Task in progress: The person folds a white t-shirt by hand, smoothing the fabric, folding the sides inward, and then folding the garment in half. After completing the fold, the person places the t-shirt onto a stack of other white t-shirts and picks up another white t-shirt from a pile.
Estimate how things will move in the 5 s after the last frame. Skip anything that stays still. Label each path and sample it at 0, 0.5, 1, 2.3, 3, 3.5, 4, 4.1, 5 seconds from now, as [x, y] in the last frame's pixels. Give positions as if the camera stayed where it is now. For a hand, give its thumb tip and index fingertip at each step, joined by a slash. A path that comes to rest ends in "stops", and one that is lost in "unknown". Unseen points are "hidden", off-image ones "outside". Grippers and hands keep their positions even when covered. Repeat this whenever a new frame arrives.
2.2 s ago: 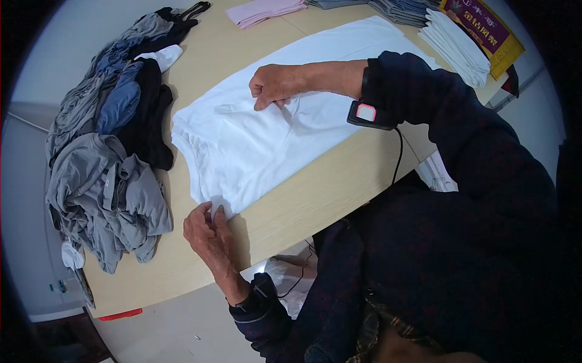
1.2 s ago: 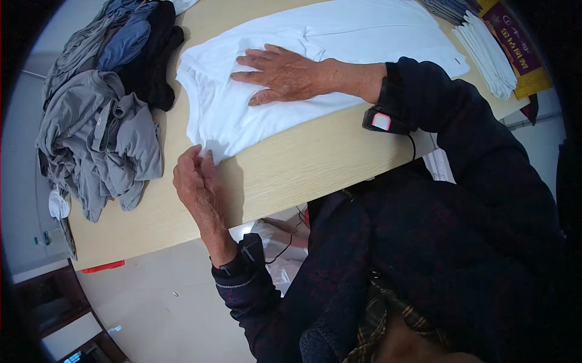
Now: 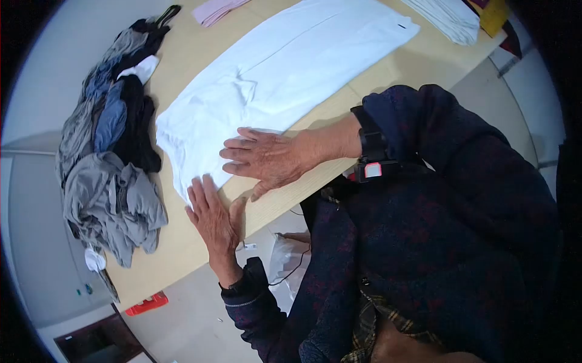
white t-shirt: [268, 86] [310, 52] [325, 44] [352, 75] [392, 71] [415, 72] [387, 59] [382, 58] [346, 77]
left hand: [243, 198]/[204, 178] [235, 189]/[201, 169] [288, 123]/[259, 94] [299, 160]/[273, 123] [294, 162]/[271, 125] [440, 111]/[444, 89] [459, 88]/[448, 66] [458, 85]/[447, 65] [442, 66]/[442, 54]
right hand: [253, 199]/[225, 165] [310, 129]/[287, 98] [332, 73]/[322, 48] [431, 68]/[427, 47] [446, 60]/[443, 47] [445, 47]/[441, 35] [430, 32]/[431, 28] [420, 27]/[427, 29] [398, 18]/[396, 16]

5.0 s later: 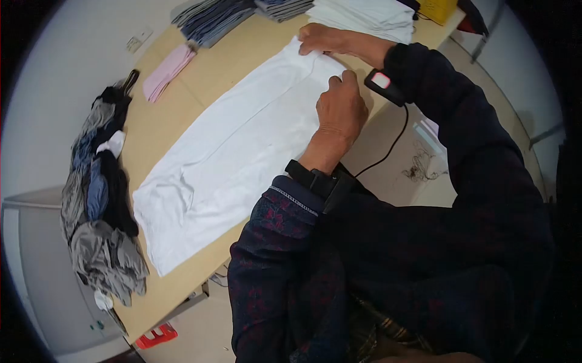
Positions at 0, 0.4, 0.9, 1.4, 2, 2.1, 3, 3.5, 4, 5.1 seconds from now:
white t-shirt: [236, 154] [212, 182] [181, 206] [196, 207] [202, 190] [202, 190] [213, 181] stops
left hand: [352, 97]/[349, 83] [268, 124]/[262, 108] [200, 210]/[195, 200] [188, 215]/[191, 206] [195, 218]/[173, 207] [199, 211]/[176, 200] [220, 177]/[195, 151] [181, 151]/[174, 139] [178, 150]/[172, 149] [213, 149]/[193, 124]
right hand: [303, 54]/[306, 49] [230, 77]/[230, 63] [177, 158]/[177, 153] [165, 176]/[176, 157] [250, 170]/[245, 161] [250, 165]/[247, 157] [222, 134]/[213, 114] [223, 134]/[216, 108] stops

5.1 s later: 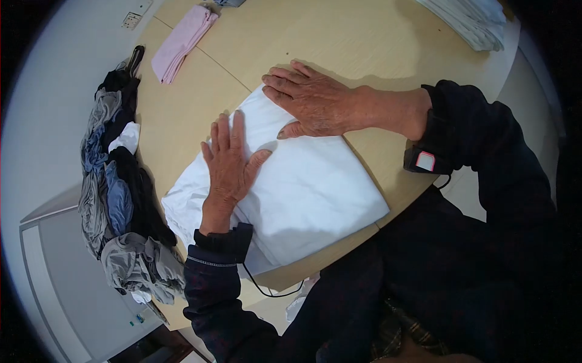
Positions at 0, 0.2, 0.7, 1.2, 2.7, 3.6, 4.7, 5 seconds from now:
white t-shirt: [271, 186] [271, 186] [270, 188] [266, 197] [277, 150] [304, 155] [324, 187] [344, 223]
left hand: [269, 152]/[235, 116] [250, 151]/[218, 124] [287, 184]/[243, 155] [293, 195]/[248, 164] [269, 216]/[248, 177] [342, 254]/[320, 233] [304, 277]/[312, 269] [314, 303]/[316, 294]
right hand: [284, 131]/[271, 89] [285, 130]/[271, 87] [282, 129]/[270, 86] [277, 130]/[262, 97] [368, 130]/[360, 98] [385, 136]/[366, 101] [423, 185]/[407, 192] [439, 228]/[437, 227]

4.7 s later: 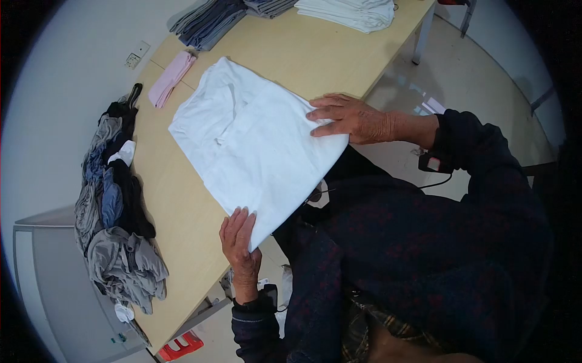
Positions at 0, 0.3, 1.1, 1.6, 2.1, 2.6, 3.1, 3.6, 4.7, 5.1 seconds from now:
white t-shirt: [255, 145] [265, 159] [256, 147] [254, 131] [253, 132] stops
left hand: [250, 231]/[252, 215] [254, 245]/[254, 234] [197, 197]/[202, 196] [198, 147]/[201, 143] [185, 149]/[182, 149] [245, 158]/[220, 134] [240, 155]/[218, 132] [250, 156]/[228, 134] [262, 168]/[241, 142] [266, 170]/[242, 142]
right hand: [338, 134]/[315, 133] [349, 148]/[341, 143] [290, 89]/[289, 87] [263, 71]/[272, 71] [264, 64]/[266, 57] [251, 136]/[236, 111] [242, 119]/[235, 95] [244, 118]/[235, 93] [267, 135]/[252, 109] [270, 134]/[257, 108]

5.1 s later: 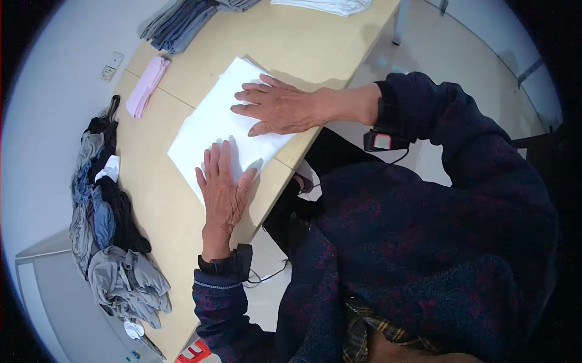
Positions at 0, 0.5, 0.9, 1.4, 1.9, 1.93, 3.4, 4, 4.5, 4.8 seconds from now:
white t-shirt: [232, 134] [240, 134] [244, 137] [244, 139] [183, 104] [173, 99] [226, 136] [222, 137] [231, 131] [234, 126]
left hand: [254, 171]/[225, 145] [186, 153]/[167, 141] [185, 153]/[175, 141] [184, 150]/[181, 143] [121, 149]/[115, 142] [117, 150]/[110, 145] [281, 188]/[262, 158] [289, 191]/[252, 161] [285, 185]/[265, 160] [275, 167]/[265, 148]
right hand: [253, 133]/[237, 106] [245, 75]/[234, 54] [245, 76]/[239, 61] [245, 79]/[238, 69] [194, 42]/[188, 36] [190, 40]/[179, 31] [291, 120]/[285, 115] [293, 114]/[285, 110] [293, 101]/[285, 95] [295, 103]/[288, 96]

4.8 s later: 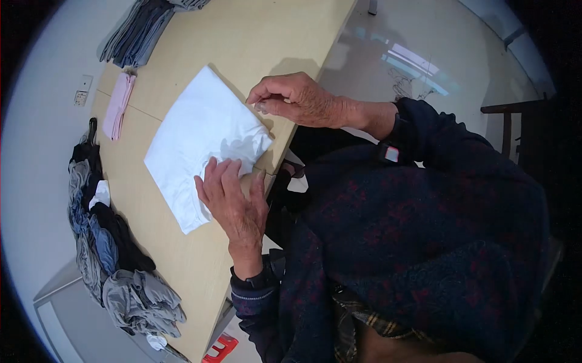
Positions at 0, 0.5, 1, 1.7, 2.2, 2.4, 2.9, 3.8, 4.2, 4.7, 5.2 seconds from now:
white t-shirt: [202, 143] [205, 141] [202, 140] [202, 141] [202, 141] [202, 139] [203, 136] [200, 141] [202, 142] [192, 159] [187, 165]
left hand: [253, 178]/[238, 161] [238, 163]/[230, 154] [228, 163]/[224, 157] [236, 166]/[227, 158] [231, 169]/[220, 161] [235, 162]/[223, 148] [234, 146]/[234, 134] [235, 151]/[228, 140] [262, 157]/[246, 137] [285, 176]/[257, 150] [237, 217]/[199, 209]
right hand: [262, 106]/[253, 101] [264, 110]/[255, 104] [259, 140]/[259, 129] [260, 139]/[264, 131] [260, 133]/[261, 130] [261, 136]/[261, 131] [263, 139]/[259, 132] [267, 160]/[257, 152] [282, 124]/[275, 121] [264, 139]/[247, 136] [263, 151]/[248, 143]

